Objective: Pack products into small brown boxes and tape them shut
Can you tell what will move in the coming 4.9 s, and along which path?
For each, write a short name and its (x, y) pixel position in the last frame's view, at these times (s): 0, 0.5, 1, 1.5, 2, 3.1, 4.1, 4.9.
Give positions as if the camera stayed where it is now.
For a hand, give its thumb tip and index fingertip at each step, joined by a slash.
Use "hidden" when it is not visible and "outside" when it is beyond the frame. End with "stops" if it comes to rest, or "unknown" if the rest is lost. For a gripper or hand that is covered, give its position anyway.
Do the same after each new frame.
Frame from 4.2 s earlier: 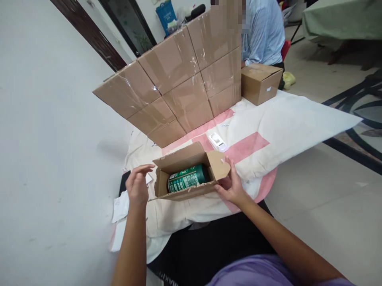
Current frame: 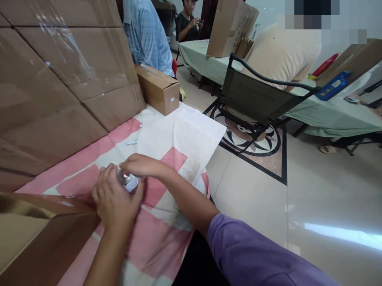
small brown cardboard box: (42, 237) (42, 237) (42, 237) (42, 237) (42, 237) (42, 237) (42, 237) outside
left hand: (144, 180)/(116, 161) (142, 177)/(96, 163) (139, 178)/(96, 163) (135, 179)/(95, 163) (132, 179)/(95, 163) (135, 178)/(99, 165) (112, 193)/(114, 192) unknown
right hand: (118, 169)/(124, 178) (116, 172)/(123, 176) (118, 173)/(125, 177) (125, 181)/(134, 186) (123, 185)/(142, 183) (133, 188)/(140, 191) (111, 194)/(124, 193) outside

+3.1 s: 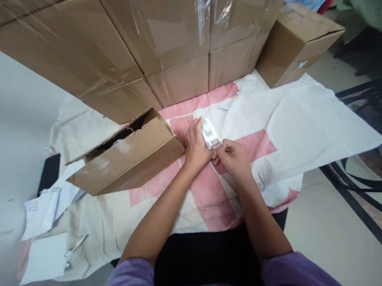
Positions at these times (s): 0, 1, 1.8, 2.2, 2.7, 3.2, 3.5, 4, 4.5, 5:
small brown cardboard box: (128, 154) (128, 154) (123, 149) (124, 152) (125, 149) (126, 148) (125, 148) (127, 144) (128, 140) (128, 139)
strip of clear tape: hidden (215, 143) (80, 109) (110, 137) (51, 153) (89, 149) (94, 147) (84, 148) (84, 146) (91, 142)
left hand: (218, 142)/(202, 117) (212, 146)/(213, 146) (85, 107)/(92, 112) (106, 134)/(105, 107) (42, 139)/(57, 142) (85, 147)/(94, 130) (94, 148)/(98, 126) (82, 135)/(88, 121) (80, 144)/(89, 120) (86, 143)/(92, 119)
right hand: (217, 150)/(222, 156) (209, 146)/(214, 150) (148, 137)/(137, 126) (149, 135)/(138, 125) (150, 137)/(143, 121) (150, 133)/(146, 121) stops

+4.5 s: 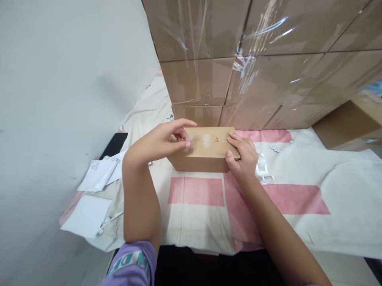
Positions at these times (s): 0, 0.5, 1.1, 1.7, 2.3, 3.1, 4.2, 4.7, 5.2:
folded white label sheet: (118, 166) (118, 166) (118, 166) (118, 166) (118, 166) (130, 180) (192, 190) (193, 191) (195, 203)
left hand: (191, 144)/(198, 128) (188, 142)/(194, 127) (193, 142)/(195, 126) (193, 131)/(189, 134) (187, 147)/(187, 135) (110, 196)/(114, 175) (184, 200)/(179, 180) (185, 198)/(184, 187) (183, 200)/(186, 191)
right hand: (227, 150)/(226, 141) (227, 150)/(227, 141) (227, 150)/(227, 141) (227, 151)/(227, 141) (231, 151)/(228, 140) (195, 194)/(187, 187) (189, 194)/(184, 184) (189, 197)/(186, 183) (192, 198)/(189, 187)

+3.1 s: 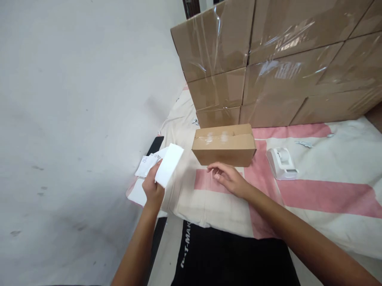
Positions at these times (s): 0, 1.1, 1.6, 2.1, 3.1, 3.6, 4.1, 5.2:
folded white label sheet: (169, 165) (214, 178) (215, 180) (217, 189) (176, 163) stops
small white sticker label: hidden hidden hidden hidden hidden (208, 168) (229, 161) (252, 147)
left hand: (158, 174)/(160, 161) (207, 185)/(203, 170) (208, 184)/(207, 176) (206, 184)/(209, 180) (167, 157)/(170, 158) (202, 170)/(195, 167) unknown
right hand: (215, 175)/(208, 171) (211, 179)/(207, 173) (211, 182)/(209, 173) (213, 182)/(211, 175) (212, 178)/(213, 174) (212, 172)/(208, 166) (235, 161)/(233, 163) (256, 146)/(250, 148)

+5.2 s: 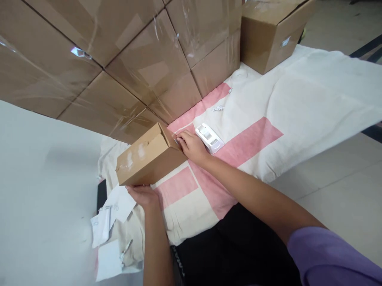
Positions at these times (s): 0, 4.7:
small brown cardboard box: (149, 156) (291, 84)
left hand: (126, 186)/(128, 173) (135, 184)/(140, 182)
right hand: (178, 138)/(176, 142) (237, 92)/(253, 70)

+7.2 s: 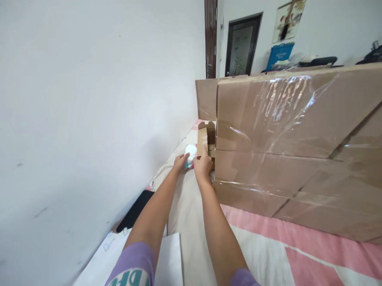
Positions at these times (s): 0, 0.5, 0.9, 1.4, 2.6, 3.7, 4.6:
small brown cardboard box: (206, 141) (186, 131) outside outside hidden hidden outside
pink and teal wet wipes pack: (190, 156) (159, 154) outside hidden hidden outside outside
left hand: (188, 151)/(187, 152) (153, 159)/(145, 150) outside unknown
right hand: (198, 157)/(205, 146) (176, 155)/(182, 134) outside/(158, 276) unknown

